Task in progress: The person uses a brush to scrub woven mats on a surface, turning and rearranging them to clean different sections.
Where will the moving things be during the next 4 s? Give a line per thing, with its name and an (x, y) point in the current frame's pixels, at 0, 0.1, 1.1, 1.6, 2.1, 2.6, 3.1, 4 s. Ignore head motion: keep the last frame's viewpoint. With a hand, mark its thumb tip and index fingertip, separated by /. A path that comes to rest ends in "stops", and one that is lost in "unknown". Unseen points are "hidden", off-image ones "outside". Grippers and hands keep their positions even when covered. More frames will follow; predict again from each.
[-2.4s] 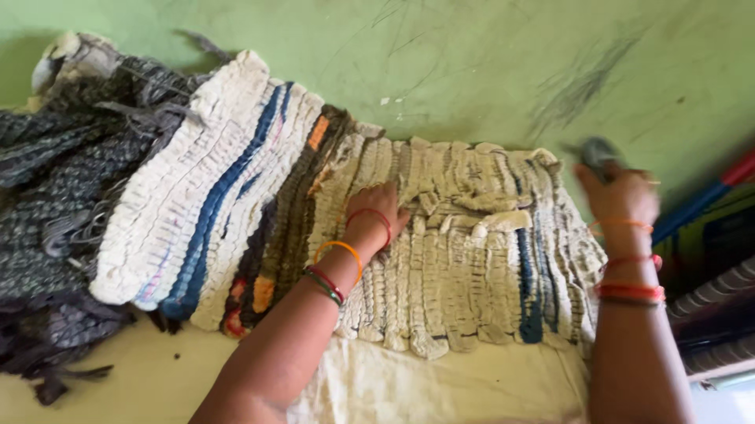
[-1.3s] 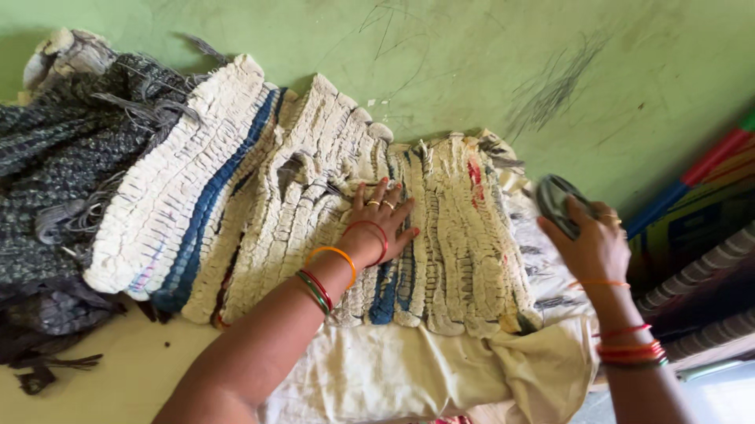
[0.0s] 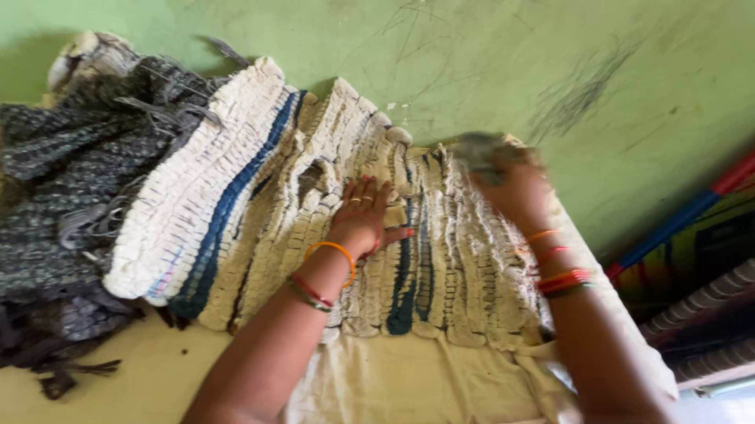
grey oval scrub brush: (481, 157) (440, 181) (544, 160) (570, 190) (527, 219) (475, 268) (456, 282) (544, 230)
left hand: (412, 230)/(383, 181) (409, 229)/(382, 180) (407, 188)/(394, 170) (402, 190)/(392, 170) (401, 189)/(392, 169) (400, 188)/(391, 169) (400, 182)/(389, 163) (401, 189)/(389, 170)
right hand: (473, 180)/(491, 165) (452, 188)/(466, 171) (523, 181)/(543, 170) (545, 199)/(568, 191) (516, 242)/(533, 218) (476, 301)/(486, 262) (476, 320)/(475, 278) (538, 257)/(547, 225)

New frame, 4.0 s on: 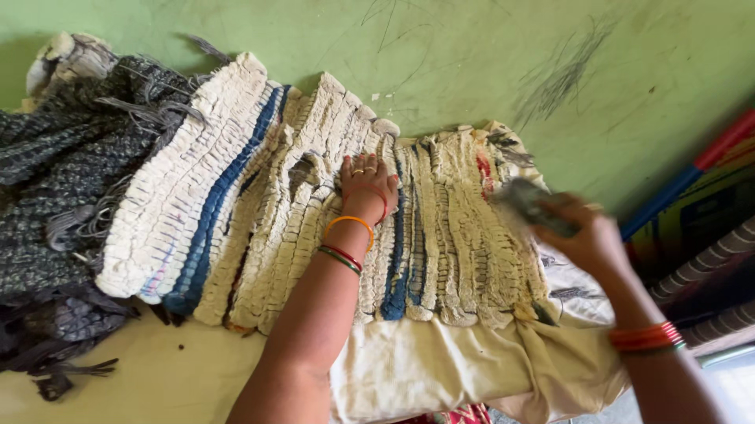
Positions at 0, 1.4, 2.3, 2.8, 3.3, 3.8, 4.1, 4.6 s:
grey oval scrub brush: (534, 207) (469, 143) (510, 152) (442, 156) (537, 144) (535, 143) (446, 229) (440, 218)
left hand: (392, 177)/(379, 160) (392, 182)/(380, 163) (393, 183)/(381, 163) (394, 183)/(381, 163) (467, 232)/(444, 219) (437, 253)/(426, 247) (457, 290)/(450, 281) (384, 228)/(376, 187)
right hand: (531, 235)/(537, 203) (461, 175)/(469, 154) (509, 165)/(523, 154) (445, 179)/(449, 156) (567, 140)/(539, 136) (564, 139)/(524, 133) (479, 235)/(460, 208) (467, 247)/(444, 215)

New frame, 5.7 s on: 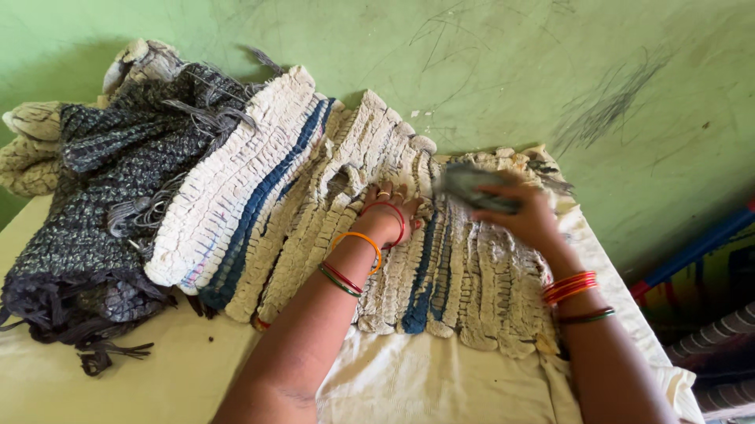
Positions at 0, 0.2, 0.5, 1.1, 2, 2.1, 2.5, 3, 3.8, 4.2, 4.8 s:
grey oval scrub brush: (475, 190) (500, 184) (565, 176) (569, 167) (488, 210) (525, 180) (400, 247) (471, 156) (339, 245) (364, 188) (402, 180)
cream woven mat with blue stripes: (352, 221) (354, 222) (356, 225) (365, 231) (380, 247) (375, 242) (370, 237) stops
left hand: (418, 222)/(419, 198) (420, 224)/(420, 198) (458, 247)/(430, 226) (500, 204)/(480, 217) (403, 223)/(396, 199) (388, 213)/(380, 184) (349, 202)/(343, 176) (344, 193)/(343, 171) (307, 155)/(317, 141) (309, 153)/(319, 139) (315, 158)/(324, 144)
right hand: (480, 219)/(486, 188) (491, 209)/(502, 186) (546, 191)/(567, 177) (563, 180)/(578, 167) (497, 231)/(501, 203) (510, 208)/(525, 184) (405, 284)/(395, 230) (440, 180)/(457, 146) (357, 248)/(352, 227) (371, 214)/(379, 194) (393, 203)/(406, 166)

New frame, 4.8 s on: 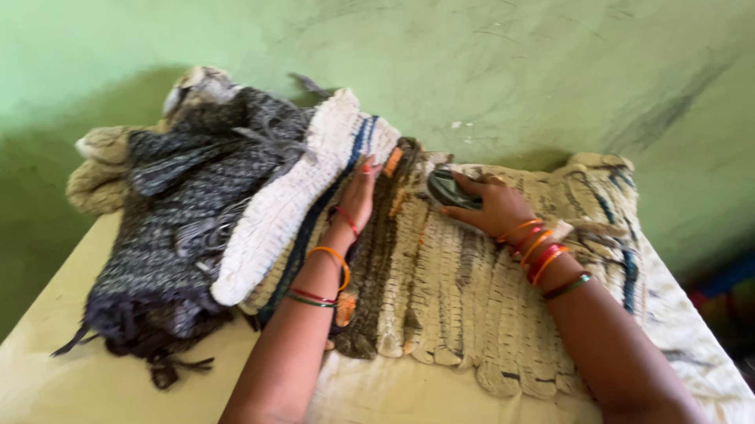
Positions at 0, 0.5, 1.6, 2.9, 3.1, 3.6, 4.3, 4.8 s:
grey oval scrub brush: (453, 191) (434, 191) (510, 168) (406, 214) (448, 206) (377, 278) (391, 256) (415, 209)
cream woven mat with blue stripes: (419, 247) (397, 240) (418, 246) (472, 269) (470, 273) (470, 262) (467, 272) (465, 264)
left hand: (365, 171)/(371, 157) (356, 164)/(365, 150) (380, 175)/(382, 164) (382, 212)/(375, 179) (370, 221)/(361, 184) (355, 218)/(349, 223) (354, 216)/(346, 222) (366, 244)/(357, 217)
right hand: (445, 214)/(456, 176) (426, 220)/(438, 179) (488, 189)/(516, 163) (419, 230)/(424, 184) (444, 222)/(451, 193) (398, 296)/(387, 248) (409, 272)/(399, 229) (421, 237)/(423, 193)

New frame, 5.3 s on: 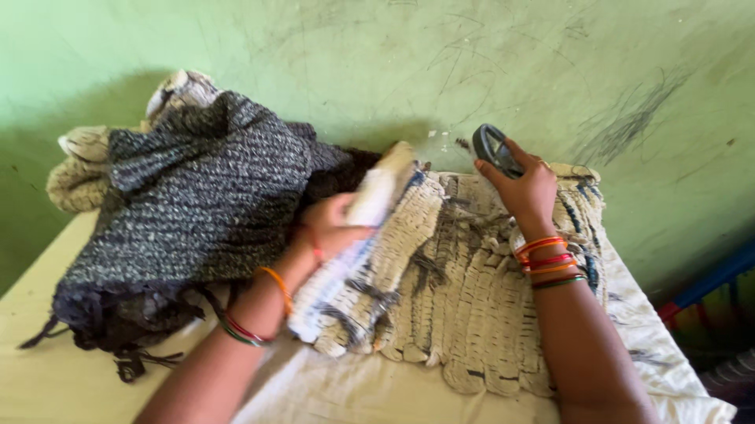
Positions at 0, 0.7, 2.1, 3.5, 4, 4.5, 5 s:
grey oval scrub brush: (495, 152) (476, 220) (484, 58) (500, 203) (418, 246) (376, 236) (551, 208)
cream woven mat with blue stripes: (448, 269) (443, 269) (475, 200) (421, 203) (430, 203) stops
left hand: (380, 236)/(371, 201) (356, 241)/(355, 220) (434, 334)/(433, 323) (336, 166)/(327, 160) (326, 190)/(315, 181) (304, 182)/(292, 173) (328, 171)/(326, 164)
right hand: (477, 165)/(508, 141) (471, 229)/(492, 195) (497, 118)/(508, 37) (485, 240)/(509, 168) (415, 276)/(424, 221) (378, 263)/(397, 220) (527, 221)/(570, 191)

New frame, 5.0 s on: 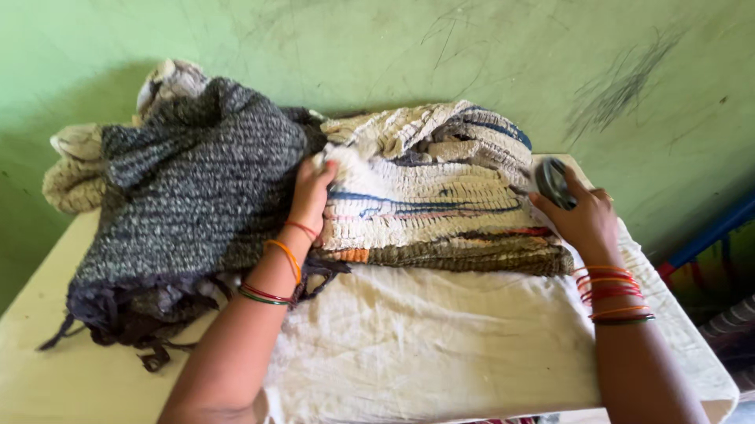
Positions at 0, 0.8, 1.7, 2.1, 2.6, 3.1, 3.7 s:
grey oval scrub brush: (554, 185) (489, 195) (533, 186) (582, 91) (516, 156) (516, 184) (493, 136)
cream woven mat with blue stripes: (434, 191) (424, 224) (427, 220) (433, 185) (422, 196) (431, 205) (424, 200)
left hand: (335, 165)/(332, 159) (381, 224)/(380, 199) (357, 200)/(350, 181) (352, 134)/(340, 112) (450, 272)/(451, 270) (434, 205)/(449, 170) (411, 212)/(406, 195)
right hand: (532, 200)/(571, 167) (481, 219)/(506, 165) (539, 177)/(530, 176) (562, 108)/(595, 83) (509, 184)/(535, 135) (514, 200)/(517, 158) (477, 159)/(500, 109)

